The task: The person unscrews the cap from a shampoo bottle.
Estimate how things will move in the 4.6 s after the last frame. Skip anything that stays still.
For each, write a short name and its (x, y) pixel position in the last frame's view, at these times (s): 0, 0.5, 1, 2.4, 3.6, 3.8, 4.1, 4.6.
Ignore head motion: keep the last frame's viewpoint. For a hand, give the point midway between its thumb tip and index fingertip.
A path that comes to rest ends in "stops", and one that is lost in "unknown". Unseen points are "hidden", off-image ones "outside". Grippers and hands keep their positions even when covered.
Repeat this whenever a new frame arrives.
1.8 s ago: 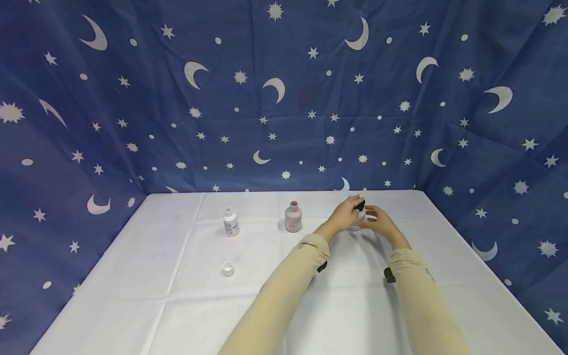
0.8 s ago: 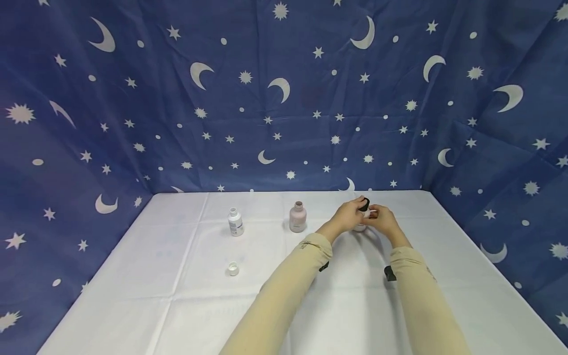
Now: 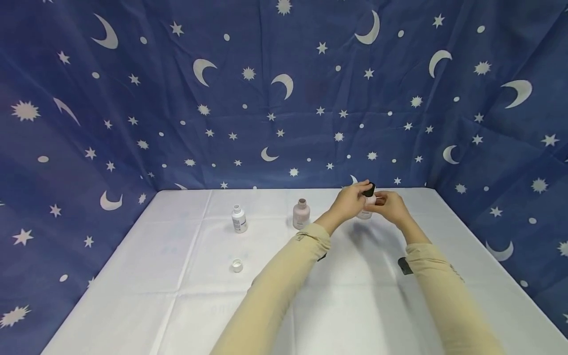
pale pink shampoo bottle: (367, 206) (364, 203) (354, 210) (316, 239) (309, 262) (306, 267) (306, 261) (311, 256)
black bottle cap: (368, 189) (365, 184) (351, 190) (311, 221) (309, 241) (306, 241) (303, 235) (306, 231)
left hand: (367, 189) (363, 184) (348, 190) (309, 221) (310, 235) (307, 235) (304, 230) (305, 227)
right hand: (368, 200) (364, 196) (354, 203) (314, 233) (303, 257) (300, 261) (300, 254) (303, 250)

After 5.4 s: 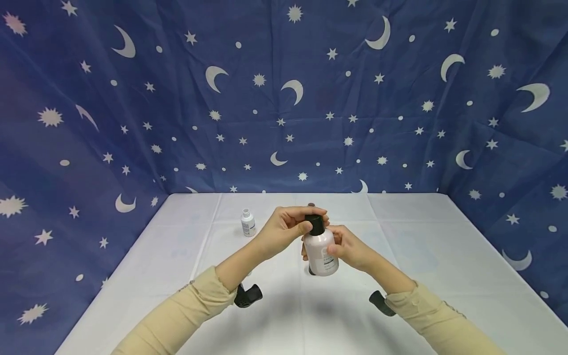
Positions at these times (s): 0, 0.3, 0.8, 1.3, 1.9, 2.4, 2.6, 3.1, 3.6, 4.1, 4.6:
pale pink shampoo bottle: (320, 251) (316, 245) (315, 241) (317, 241) (313, 246) (311, 243) stops
black bottle cap: (314, 225) (310, 218) (306, 218) (310, 218) (306, 224) (303, 223) (303, 222) (303, 223) (305, 227) (302, 227) (302, 221)
left hand: (318, 221) (314, 214) (311, 215) (309, 210) (305, 219) (302, 225) (302, 228) (307, 223) (307, 222) (304, 227) (304, 220)
right hand: (315, 245) (308, 237) (306, 235) (309, 233) (305, 238) stops

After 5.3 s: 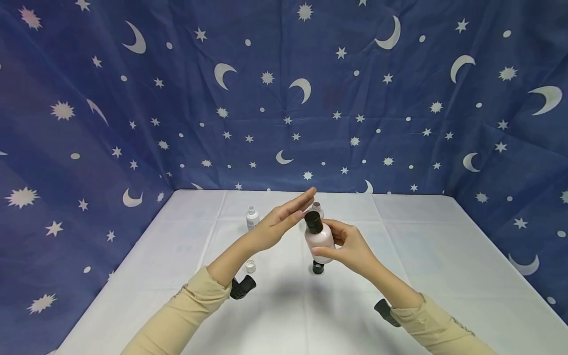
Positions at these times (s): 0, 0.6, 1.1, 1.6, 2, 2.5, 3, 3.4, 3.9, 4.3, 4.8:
left hand: (310, 203) (316, 216) (312, 223) (316, 216) (312, 207) (315, 219) (316, 218) (317, 211) (311, 212) (314, 217) (316, 217)

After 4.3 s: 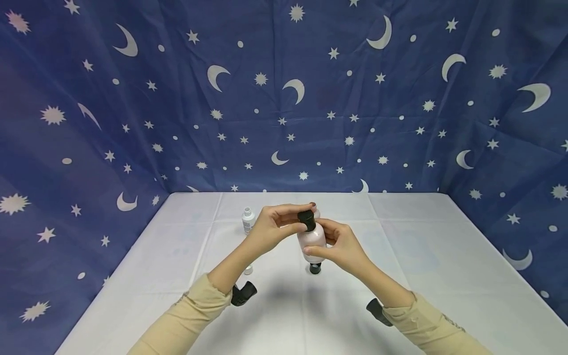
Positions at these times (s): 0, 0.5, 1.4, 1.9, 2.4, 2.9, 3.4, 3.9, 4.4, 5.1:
left hand: (309, 217) (310, 217) (305, 212) (307, 213) (302, 205) (306, 212) (308, 214) (305, 212) (301, 208) (305, 215)

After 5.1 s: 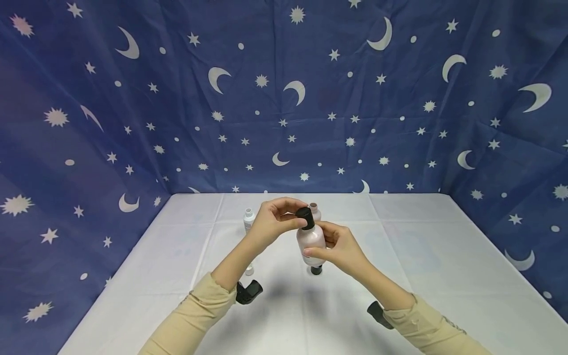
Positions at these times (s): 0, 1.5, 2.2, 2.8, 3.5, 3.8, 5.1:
pale pink shampoo bottle: (311, 244) (313, 240) (315, 240) (316, 238) (321, 236) (323, 235) (340, 230)
black bottle cap: (305, 218) (307, 216) (306, 215) (305, 213) (304, 216) (302, 217) (316, 232)
left hand: (305, 215) (310, 213) (307, 214) (305, 213) (305, 219) (306, 218) (317, 232)
right hand: (303, 238) (306, 234) (307, 235) (309, 233) (314, 229) (316, 229) (336, 226)

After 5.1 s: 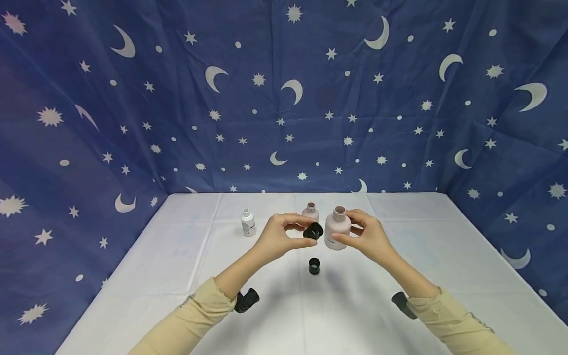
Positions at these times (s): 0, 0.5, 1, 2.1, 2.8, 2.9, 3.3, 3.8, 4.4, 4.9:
pale pink shampoo bottle: (337, 230) (347, 228) (356, 227) (363, 219) stops
black bottle cap: (313, 232) (324, 236) (332, 247) (351, 253) (362, 257) (364, 257) (376, 261) stops
left hand: (315, 232) (325, 238) (333, 248) (353, 254) (362, 259) (365, 260) (375, 263) (379, 265) (377, 270) (376, 271)
right hand: (333, 226) (344, 225) (356, 224) (363, 215) (367, 217) stops

